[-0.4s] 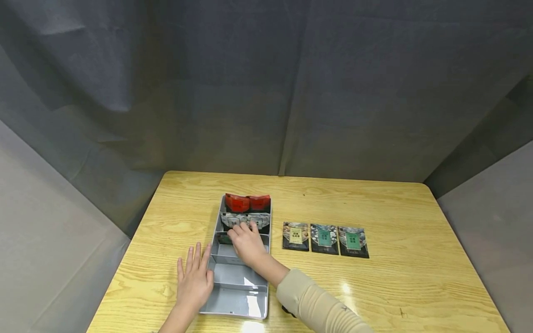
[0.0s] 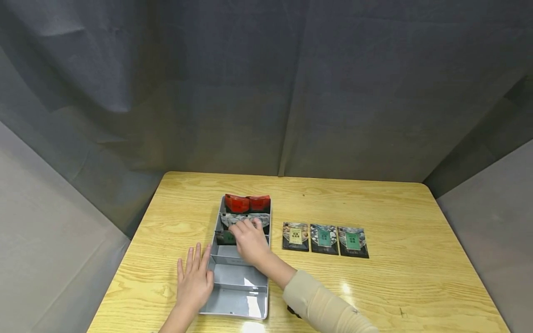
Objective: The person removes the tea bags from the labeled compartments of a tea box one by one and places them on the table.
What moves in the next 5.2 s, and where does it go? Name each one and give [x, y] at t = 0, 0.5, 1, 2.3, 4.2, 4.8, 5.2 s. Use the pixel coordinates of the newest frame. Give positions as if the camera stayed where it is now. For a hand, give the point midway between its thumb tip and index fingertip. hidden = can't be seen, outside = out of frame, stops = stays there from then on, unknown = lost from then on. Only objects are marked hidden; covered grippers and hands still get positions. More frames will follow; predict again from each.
green and black tea bag: [228, 238] [242, 228] [281, 219] [382, 235] [374, 243] [381, 245] [381, 245]
right hand: [241, 230] [259, 219] [297, 209] [394, 227] [387, 232] [386, 218] [359, 202]

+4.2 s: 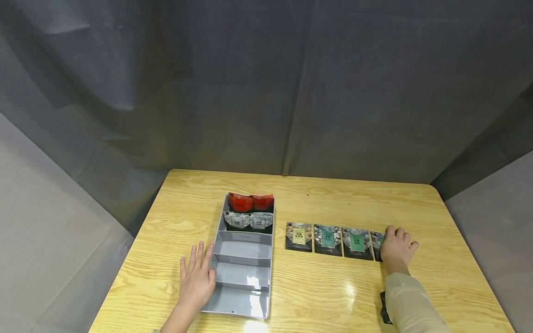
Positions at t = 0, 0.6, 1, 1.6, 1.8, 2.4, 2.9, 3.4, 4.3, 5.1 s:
white and black tea bag: [261, 222] [261, 222] [261, 222] [261, 222] [261, 222] [261, 222] [258, 222] [257, 222] [257, 213] [281, 212]
right hand: [393, 234] [392, 220] [364, 204] [301, 201] [286, 205] [261, 214] [261, 216] [263, 214] [267, 206] [296, 203]

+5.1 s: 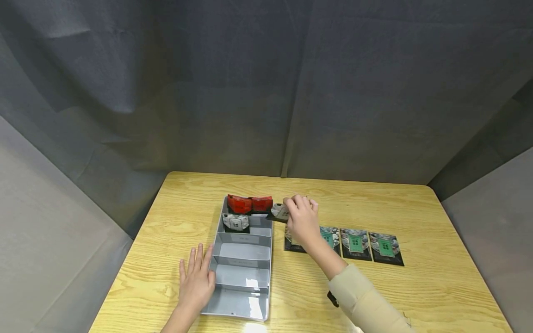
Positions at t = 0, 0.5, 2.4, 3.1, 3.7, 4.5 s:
white and black tea bag: [280, 213] [292, 239] [292, 268] [293, 273] stops
right hand: [294, 204] [304, 230] [300, 249] [279, 215] [249, 213] [243, 218]

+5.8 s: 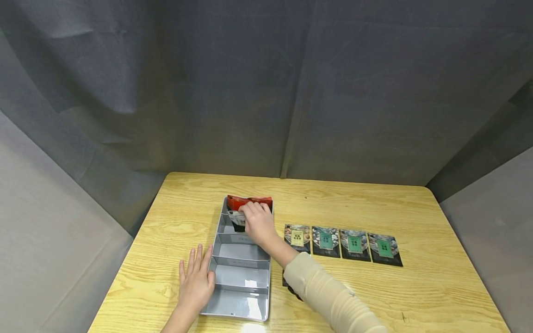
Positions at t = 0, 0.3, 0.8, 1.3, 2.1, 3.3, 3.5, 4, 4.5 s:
white and black tea bag: [239, 220] [247, 217] [277, 223] [309, 244] [326, 271] [325, 274] stops
right hand: [253, 211] [261, 205] [290, 210] [320, 230] [337, 252] [336, 257] [336, 256] [333, 241] [310, 215]

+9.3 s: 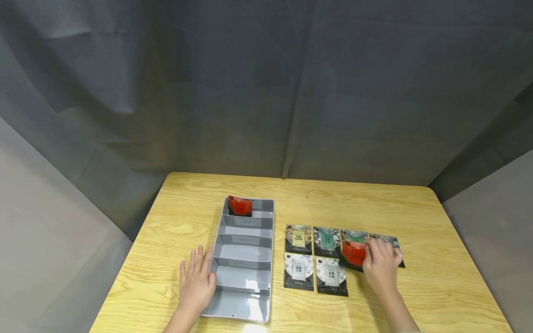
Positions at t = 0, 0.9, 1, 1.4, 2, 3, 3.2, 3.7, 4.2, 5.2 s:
red and black tea bag: [355, 254] [360, 280] stops
right hand: [371, 243] [373, 261] [372, 261] [372, 263] [370, 261] [368, 249] [356, 237] [317, 214] [280, 200] unknown

